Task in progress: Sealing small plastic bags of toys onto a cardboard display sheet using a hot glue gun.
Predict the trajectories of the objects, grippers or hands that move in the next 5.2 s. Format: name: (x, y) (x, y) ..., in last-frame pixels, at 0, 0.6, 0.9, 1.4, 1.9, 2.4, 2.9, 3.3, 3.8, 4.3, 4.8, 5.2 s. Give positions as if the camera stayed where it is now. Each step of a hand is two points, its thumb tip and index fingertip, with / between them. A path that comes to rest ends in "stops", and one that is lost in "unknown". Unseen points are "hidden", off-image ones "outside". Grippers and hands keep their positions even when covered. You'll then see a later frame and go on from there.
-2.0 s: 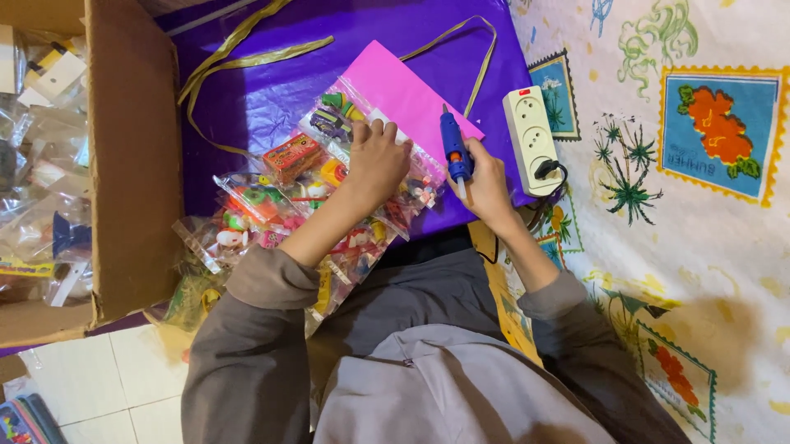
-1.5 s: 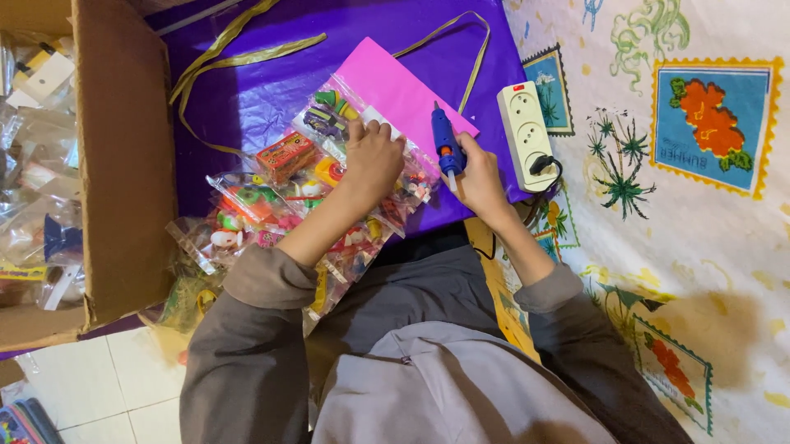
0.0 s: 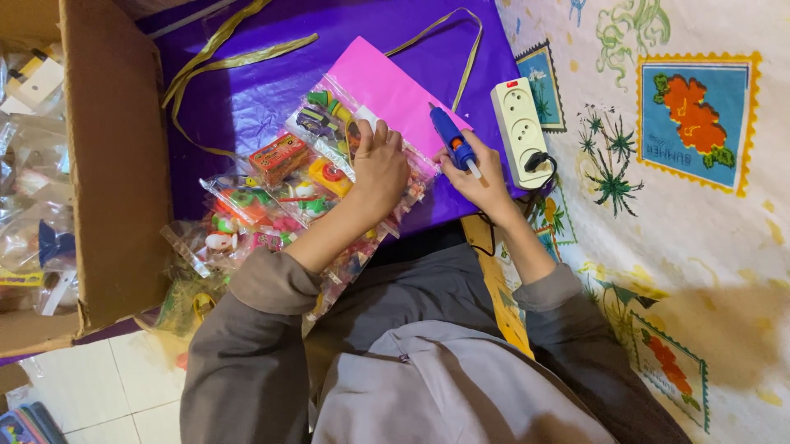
blue hot glue gun: (452, 138) (451, 141) (448, 142) (443, 147) (455, 124) (486, 140) (457, 170) (446, 168) (445, 168) (445, 167) (445, 164) (443, 161)
left hand: (398, 159)/(392, 152) (396, 158)/(391, 150) (397, 159)/(393, 141) (426, 176)/(407, 155) (431, 195)/(408, 158) (423, 144)/(405, 152) (413, 129)/(396, 151) (412, 124)/(397, 150) (410, 123)/(398, 147) (409, 123)/(397, 147) stops
right hand: (441, 160)/(444, 152) (440, 163)/(444, 154) (437, 168)/(443, 154) (434, 172)/(446, 157) (434, 155)/(436, 146) (465, 151)/(468, 171) (447, 184)/(459, 185) (434, 182)/(451, 185) (437, 180)/(455, 187) (438, 177)/(461, 193) stops

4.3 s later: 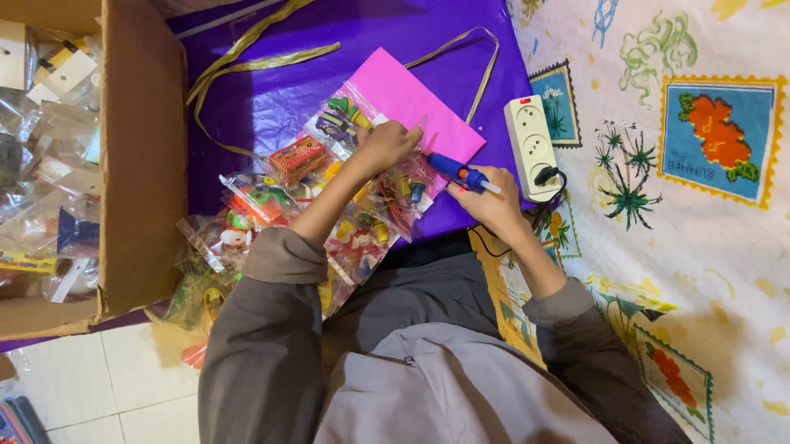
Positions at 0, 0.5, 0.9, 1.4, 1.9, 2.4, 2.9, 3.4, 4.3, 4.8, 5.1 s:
blue hot glue gun: (458, 173) (458, 170) (457, 167) (467, 176) (488, 177) (489, 174) (496, 172) (465, 180) (464, 172) stops
left hand: (424, 129)/(409, 152) (424, 130)/(409, 153) (423, 135)/(410, 157) (429, 145)/(414, 163) (434, 185)/(420, 169) (433, 182)/(425, 166) (432, 160)/(417, 163) (424, 145)/(414, 157) stops
right hand: (451, 183)/(473, 199) (452, 180)/(474, 198) (453, 179)/(477, 197) (462, 187)/(481, 199) (479, 184)/(502, 204) (475, 181)/(499, 200) (481, 181)/(502, 195) (450, 191)/(470, 195) (449, 181)/(471, 194) (451, 181)/(473, 196) (455, 180)/(477, 196)

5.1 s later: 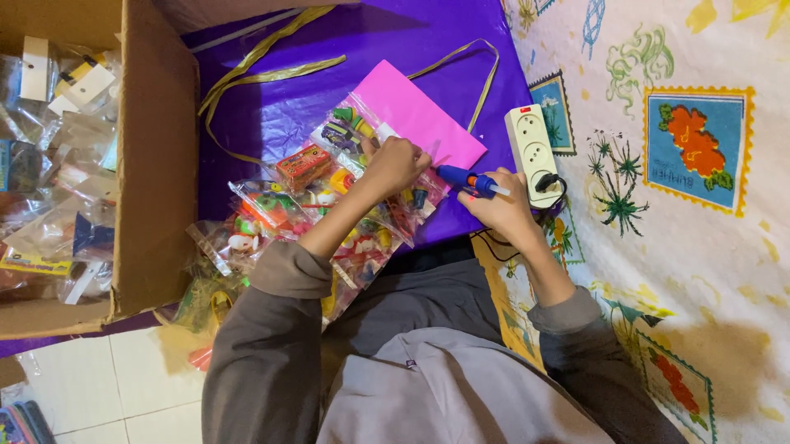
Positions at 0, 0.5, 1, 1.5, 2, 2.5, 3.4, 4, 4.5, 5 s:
blue hot glue gun: (467, 181) (467, 178) (478, 187) (500, 184) (499, 187) (505, 196) (471, 190) stops
left hand: (428, 156)/(420, 164) (426, 156)/(419, 164) (429, 166)/(423, 170) (437, 191)/(426, 170) (436, 197)/(429, 177) (435, 181)/(430, 175) (433, 167)/(427, 172) stops
right hand: (455, 188)/(478, 204) (458, 189)/(480, 204) (469, 199)/(490, 209) (485, 195)/(505, 205) (484, 195)/(500, 207) (489, 206)/(506, 214) (461, 200)/(477, 204) (463, 198)/(481, 207) stops

